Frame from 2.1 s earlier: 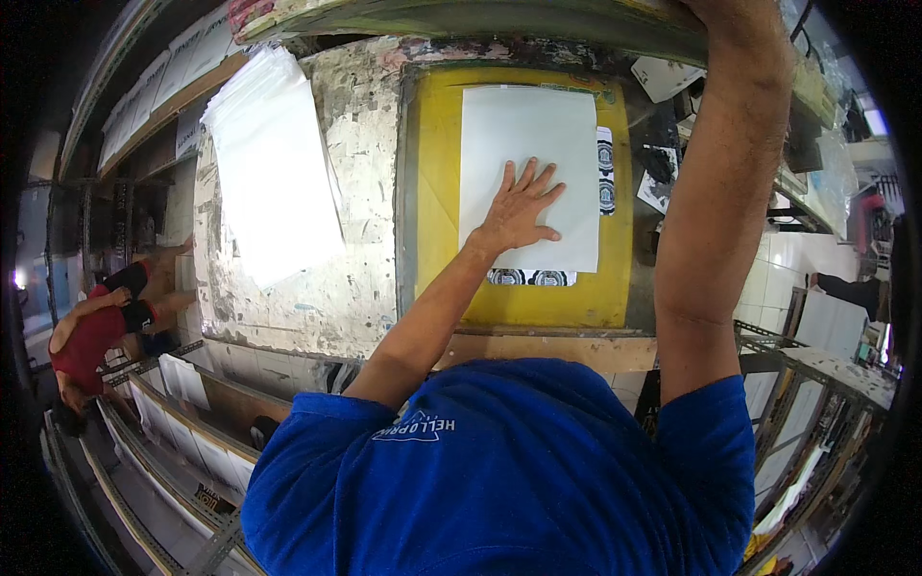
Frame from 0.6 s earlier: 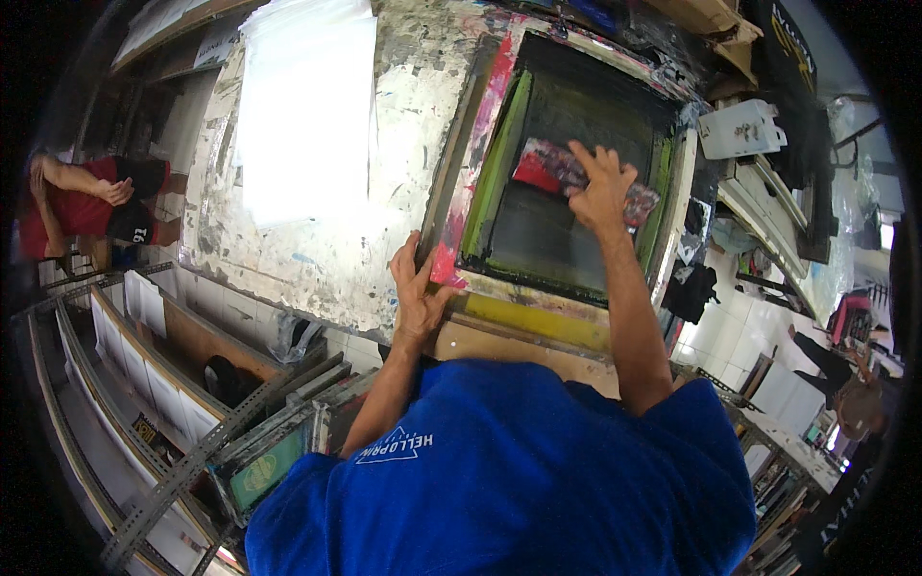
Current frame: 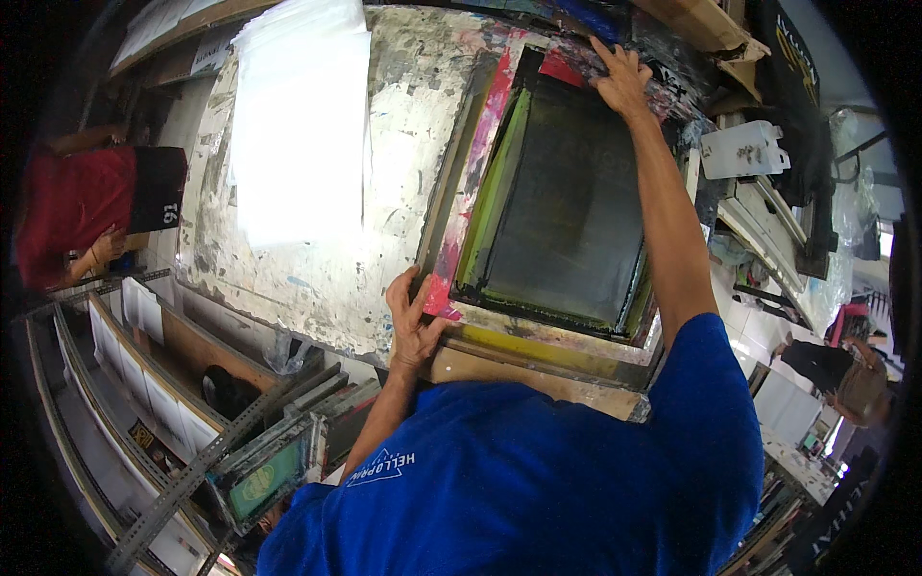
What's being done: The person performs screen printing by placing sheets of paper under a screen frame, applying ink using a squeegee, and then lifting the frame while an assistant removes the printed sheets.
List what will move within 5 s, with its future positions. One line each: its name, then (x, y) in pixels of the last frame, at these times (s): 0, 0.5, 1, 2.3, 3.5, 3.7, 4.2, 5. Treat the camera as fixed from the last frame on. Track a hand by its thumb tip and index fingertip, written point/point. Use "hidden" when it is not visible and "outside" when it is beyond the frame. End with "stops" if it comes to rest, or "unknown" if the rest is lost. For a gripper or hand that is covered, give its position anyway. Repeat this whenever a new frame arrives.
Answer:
paint-stained screen printing frame: (565, 194) (583, 205) (663, 204) (625, 224) (574, 200) stops
small dark wiping pad: hidden hidden (775, 285) (654, 324) (576, 268) (492, 255) (520, 252) (536, 262)
left hand: (457, 317)/(433, 277) (454, 309)/(432, 277) (494, 266)/(472, 253) (409, 283)/(378, 225) (449, 304)/(424, 264) stops
right hand: (592, 78)/(590, 36) (608, 311)/(610, 235) (715, 296)/(771, 268) (610, 339)/(638, 310) (582, 280)/(585, 261) (501, 266)/(499, 249) (531, 260)/(535, 243) (537, 272)/(541, 258)

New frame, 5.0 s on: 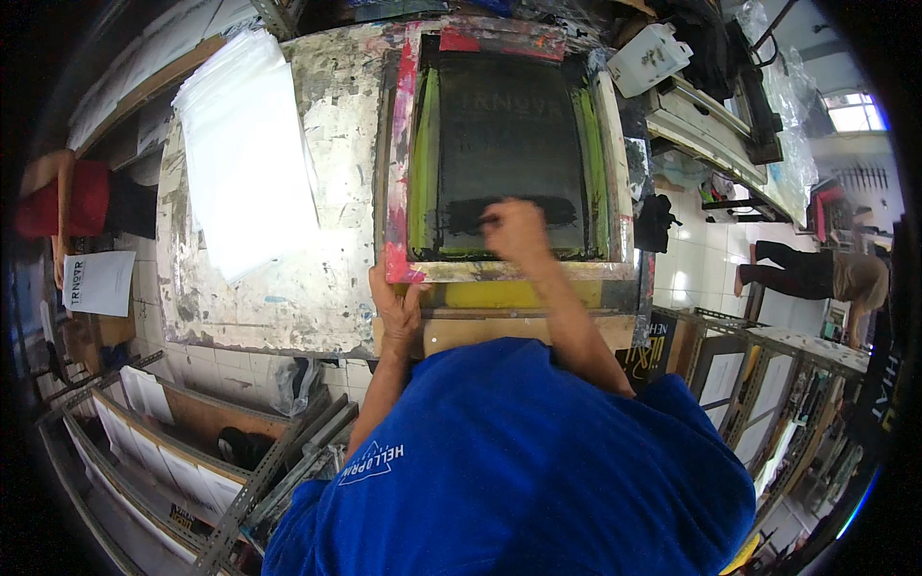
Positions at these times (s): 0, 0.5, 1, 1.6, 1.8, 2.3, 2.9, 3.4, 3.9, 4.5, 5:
paint-stained screen printing frame: (509, 153) (506, 152) (508, 151) (514, 144) (516, 146) (532, 149) (555, 110) (567, 110) (524, 144) stops
small dark wiping pad: (487, 219) (447, 217) (640, 292) hidden hidden hidden (644, 207) hidden hidden hidden hidden
black cloth rag: (654, 223) (654, 223) (654, 223) (654, 223) (654, 223) hidden hidden (641, 280) (609, 275) hidden hidden
left hand: (425, 280)/(387, 248) (427, 281)/(391, 249) (419, 283)/(384, 251) (414, 273)/(381, 249) (420, 278)/(375, 244) (392, 256)/(355, 222) (369, 162)/(340, 134) (380, 163)/(347, 132) (417, 259)/(340, 206) (421, 265)/(353, 214) (415, 268)/(350, 217)
right hand: (491, 228)/(491, 213) (457, 223)/(452, 205) (641, 299)/(640, 284) (499, 232)/(498, 207) (545, 223)/(550, 198) (576, 187)/(590, 164) (641, 211)/(655, 200) (678, 267)/(681, 252) (607, 234)/(608, 229) (558, 206)/(567, 196) (559, 197)/(567, 189)

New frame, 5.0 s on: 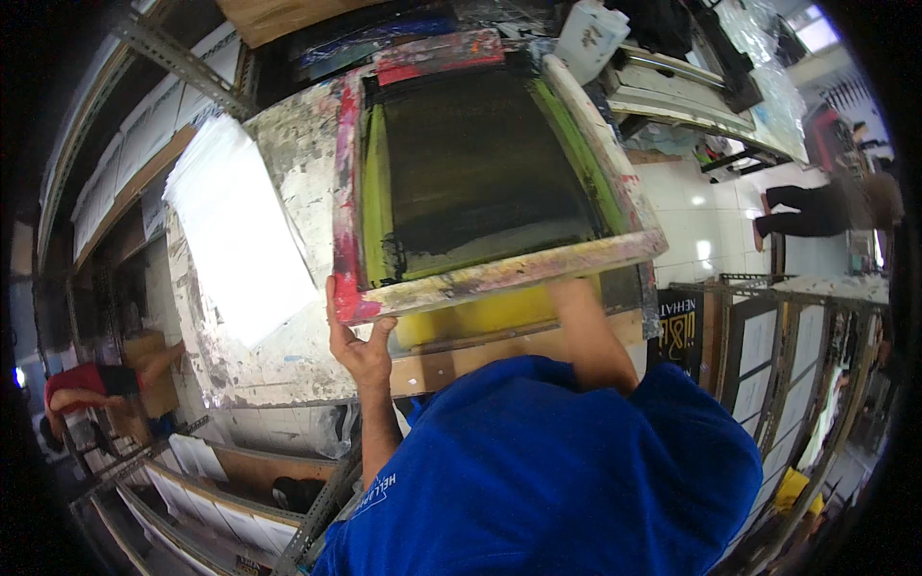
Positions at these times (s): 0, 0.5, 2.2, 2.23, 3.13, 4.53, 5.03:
paint-stained screen printing frame: (478, 170) (482, 167) (447, 176) (445, 175) outside (505, 11) (461, 59)
red ink-stained squeegee: (439, 56) (439, 56) (490, 263) (488, 266) hidden outside outside
test sheet with overlapping black prints: hidden hidden hidden hidden (363, 369) (311, 433) (224, 497)
left hand: (397, 314)/(331, 280) (391, 297)/(328, 266) (422, 307)/(370, 287) (420, 304)/(367, 284) (390, 332)/(378, 345) (321, 405)/(322, 405) (316, 412)/(293, 403)
right hand: (534, 207)/(541, 196) (634, 174)/(650, 159) (516, 262)/(492, 229) (516, 263)/(494, 229) outside outside outside

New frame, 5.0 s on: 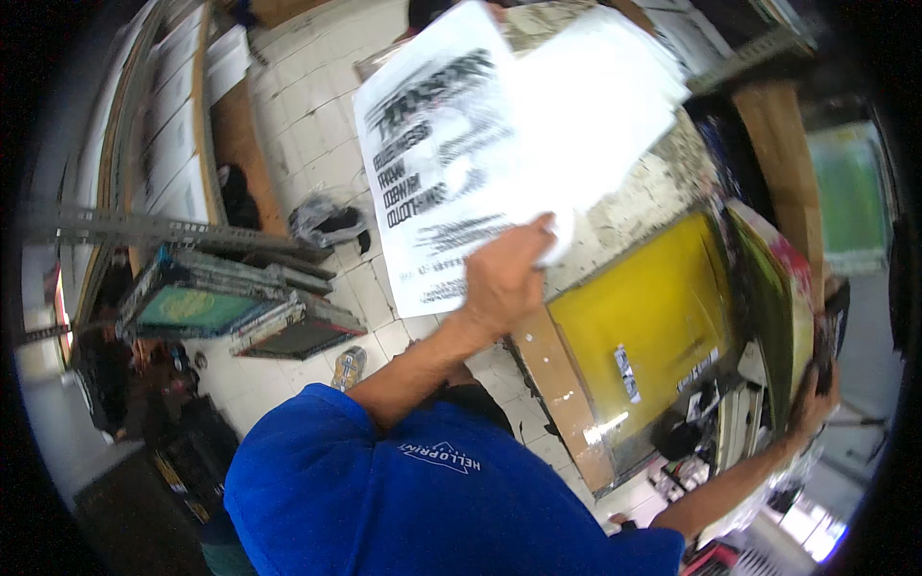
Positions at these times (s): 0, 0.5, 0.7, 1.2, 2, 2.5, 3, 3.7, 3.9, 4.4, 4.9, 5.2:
paint-stained screen printing frame: (775, 317) (786, 336) (787, 346) (783, 347) (686, 315) (682, 311) (683, 313) (752, 342) (782, 358) (798, 339) (797, 322) (796, 315)
red ink-stained squeegee: (831, 334) (811, 339) (812, 349) (804, 357) (641, 361) (720, 295) (740, 276) (745, 365) (799, 364) (825, 339) (834, 346) (842, 309)
test sheet with overlapping black prints: (447, 158) (649, 302) (651, 311) (689, 344) hidden hidden hidden (767, 406) (767, 406) (703, 359) (505, 316) (383, 320)
left hand: (523, 263)/(541, 237) (622, 377)/(640, 347) (614, 376)/(636, 355) (644, 371)/(674, 358) (577, 325)/(595, 285) (574, 330)/(589, 289) (577, 330)/(591, 288) (684, 291)/(693, 244) (678, 270)/(670, 232) (618, 292)/(616, 280) (406, 301)/(413, 286) (341, 349)/(342, 341)
right hand: (814, 365)/(826, 353) (803, 348)/(822, 340) (801, 348)/(821, 341) (790, 353)/(812, 344) (629, 366)/(658, 333) (707, 298)/(732, 275) (734, 275)/(748, 258) (732, 387)/(762, 355) (791, 363)/(817, 341) (822, 338)/(838, 323) (833, 312)/(844, 299) (843, 306)/(853, 293)

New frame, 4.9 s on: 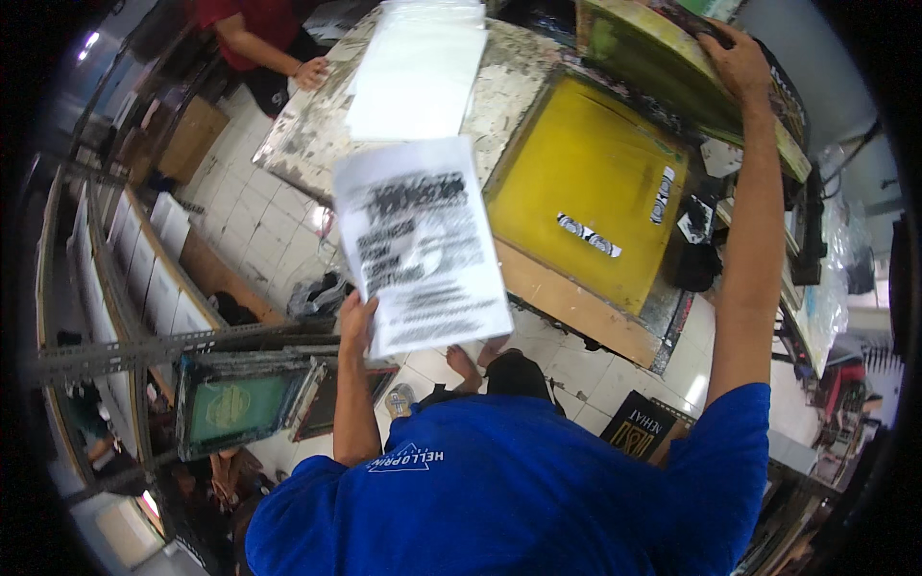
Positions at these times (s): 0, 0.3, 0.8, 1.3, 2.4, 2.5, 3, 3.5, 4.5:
paint-stained screen printing frame: (684, 72) (682, 69) (668, 60) (677, 62) (676, 50) (675, 48) (678, 47) (677, 42) (695, 56)
red ink-stained squeegee: (735, 58) (712, 26) (713, 12) (709, 16) (750, 30) (744, 27) (729, 18) (714, 4) hidden
test sheet with overlapping black prints: (422, 245) (368, 325) (410, 282) hidden hidden hidden hidden hidden hidden
white sheet: hidden hidden hidden (416, 62) (421, 103) (423, 101) (440, 79) (449, 66) (618, 159)
left hand: (378, 301)/(378, 287) (363, 378)/(361, 371) (379, 302)/(369, 305) (739, 298)/(773, 233) (394, 71)/(356, 63) (398, 70)/(361, 63) (429, 81)/(401, 57) (479, 121)/(475, 120) (604, 224)/(617, 194)
right hand: (700, 32)/(703, 16) (704, 20)/(708, 7) (703, 9)/outside (714, 20)/(717, 11) (762, 48)/(762, 35) (763, 48)/(765, 35) (747, 31)/(754, 23) (724, 14)/(725, 7) outside

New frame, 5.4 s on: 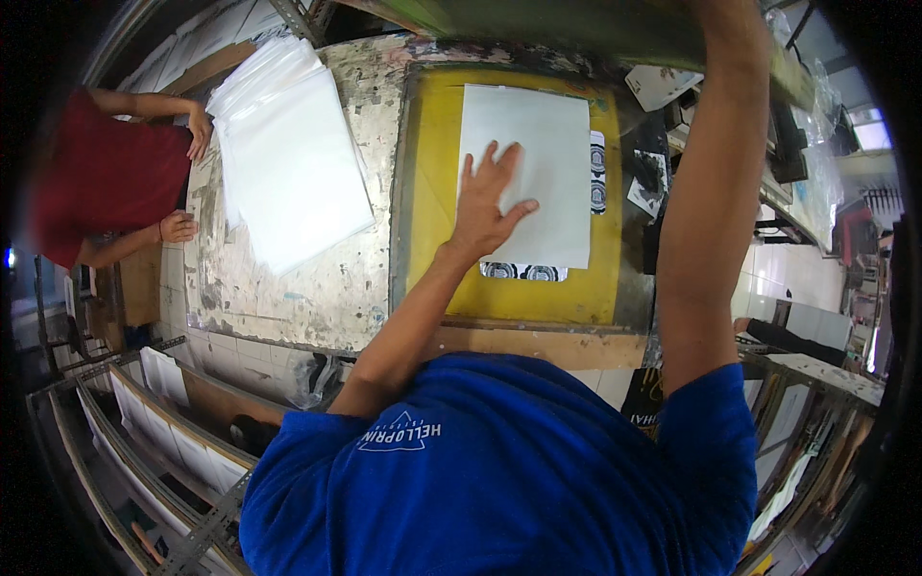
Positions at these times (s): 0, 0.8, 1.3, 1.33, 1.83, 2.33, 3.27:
paint-stained screen printing frame: (576, 22) (514, 160) (508, 160) (507, 159) (513, 162) (520, 153) (531, 2)
red ink-stained squeegee: hidden (524, 242) (526, 96) (526, 89) (517, 48) (553, 201) hidden
white sheet: (524, 176) hidden hidden hidden hidden hidden (529, 146)
left hand: (528, 207)/(510, 152) (439, 290)/(410, 252) (443, 301)/(410, 262) (444, 301)/(409, 262) (443, 303)/(410, 264) (434, 275)/(380, 235) (464, 93)/(459, 88)
right hand: outside (522, 254)/(505, 211) (525, 106)/(510, 66) (524, 98)/(508, 59) (525, 57)/(512, 30) (556, 202)/(532, 150) outside

